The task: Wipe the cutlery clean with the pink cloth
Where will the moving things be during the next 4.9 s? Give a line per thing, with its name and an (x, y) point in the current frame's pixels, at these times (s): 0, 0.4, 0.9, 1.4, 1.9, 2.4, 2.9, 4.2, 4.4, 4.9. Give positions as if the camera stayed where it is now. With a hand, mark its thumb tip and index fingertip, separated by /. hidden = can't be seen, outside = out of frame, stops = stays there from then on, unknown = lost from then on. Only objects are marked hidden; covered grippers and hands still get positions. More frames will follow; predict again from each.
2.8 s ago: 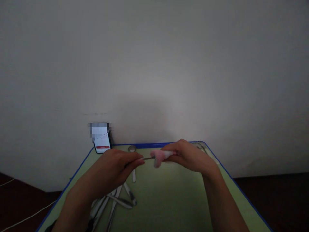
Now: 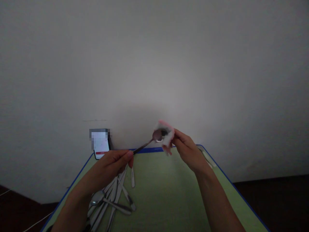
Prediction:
pink and white cloth: (166, 136) (167, 133) (167, 134) (166, 141) (169, 186) (157, 171) (168, 139) (167, 135) (156, 142) (166, 136)
round metal spoon: (145, 145) (153, 140) (159, 152) (152, 153) (156, 183) (150, 169) (151, 147) (152, 148) (149, 147) (155, 146)
left hand: (134, 152)/(131, 168) (145, 151)/(140, 166) (159, 161)/(152, 176) (148, 161)/(137, 178) (148, 180)/(130, 190) (145, 168)/(131, 179) (137, 151)/(135, 158) (131, 146)/(141, 149) (130, 146)/(136, 152) (150, 153)/(148, 164)
right hand: (170, 137)/(161, 129) (171, 127)/(161, 126) (165, 133)/(164, 133) (162, 143)/(160, 144) (171, 186)/(171, 190) (161, 173)/(157, 173) (167, 141)/(163, 144) (164, 133)/(162, 138) (155, 139)/(153, 142) (166, 133)/(159, 134)

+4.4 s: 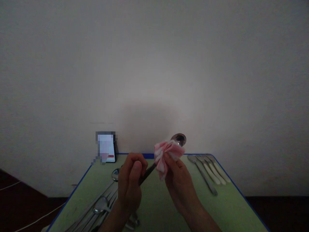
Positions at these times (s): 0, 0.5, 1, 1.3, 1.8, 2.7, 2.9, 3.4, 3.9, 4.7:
pink and white cloth: (167, 155) (178, 148) (187, 187) (191, 187) (178, 205) (184, 151) (201, 148) (184, 151) (174, 156) (175, 155)
round metal spoon: (159, 160) (165, 159) (158, 194) (167, 192) (163, 205) (173, 166) (183, 168) (170, 168) (163, 165) (163, 168)
left hand: (138, 159)/(144, 166) (159, 167)/(156, 178) (139, 200)/(121, 215) (152, 198)/(132, 211) (150, 204)/(128, 213) (171, 180)/(161, 190) (172, 190)/(165, 195) (160, 188)/(150, 197) (150, 183)/(148, 190) (150, 188)/(147, 196)
right hand: (166, 151)/(163, 154) (179, 146)/(170, 145) (186, 189)/(178, 193) (188, 191)/(190, 200) (179, 211)/(176, 216) (188, 146)/(172, 144) (206, 141)/(193, 144) (188, 145)/(179, 151) (172, 153)/(166, 157) (173, 148)/(168, 151)

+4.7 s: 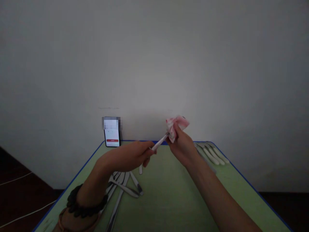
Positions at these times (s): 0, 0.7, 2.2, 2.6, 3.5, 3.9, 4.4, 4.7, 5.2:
pink and white cloth: (176, 126) (169, 142) (162, 157) (165, 142) (173, 144) (178, 134) (177, 130) (178, 130) (187, 128)
round metal spoon: (165, 137) (160, 141) (164, 157) (158, 140) (161, 139) (165, 140) (169, 135) (170, 135) (176, 134)
left hand: (154, 151)/(151, 160) (149, 136)/(144, 142) (157, 140)/(151, 148) (150, 132)/(145, 138) (150, 130)/(145, 137) (154, 142)/(151, 153) (165, 142)/(161, 152) (167, 141)/(161, 153) (163, 147)/(163, 155)
right hand: (174, 120)/(170, 123) (172, 145)/(168, 147) (161, 157)/(163, 161) (168, 146)/(164, 148) (170, 145)/(169, 148) (177, 136)/(177, 138) (175, 123)/(170, 126) (178, 123)/(173, 124) (187, 119)/(183, 123)

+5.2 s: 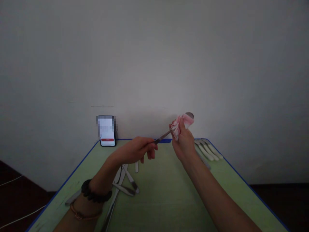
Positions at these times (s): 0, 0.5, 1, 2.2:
pink and white cloth: (182, 124) (171, 124) (150, 141) (150, 144)
round metal spoon: (170, 131) (169, 125) (149, 141) (147, 141)
left hand: (157, 145)/(157, 152) (150, 133)/(148, 141) (145, 122)/(149, 124) (134, 115)/(133, 135)
right hand: (181, 116)/(177, 120) (169, 120)/(163, 126) (148, 142)/(146, 145) (147, 147)/(147, 153)

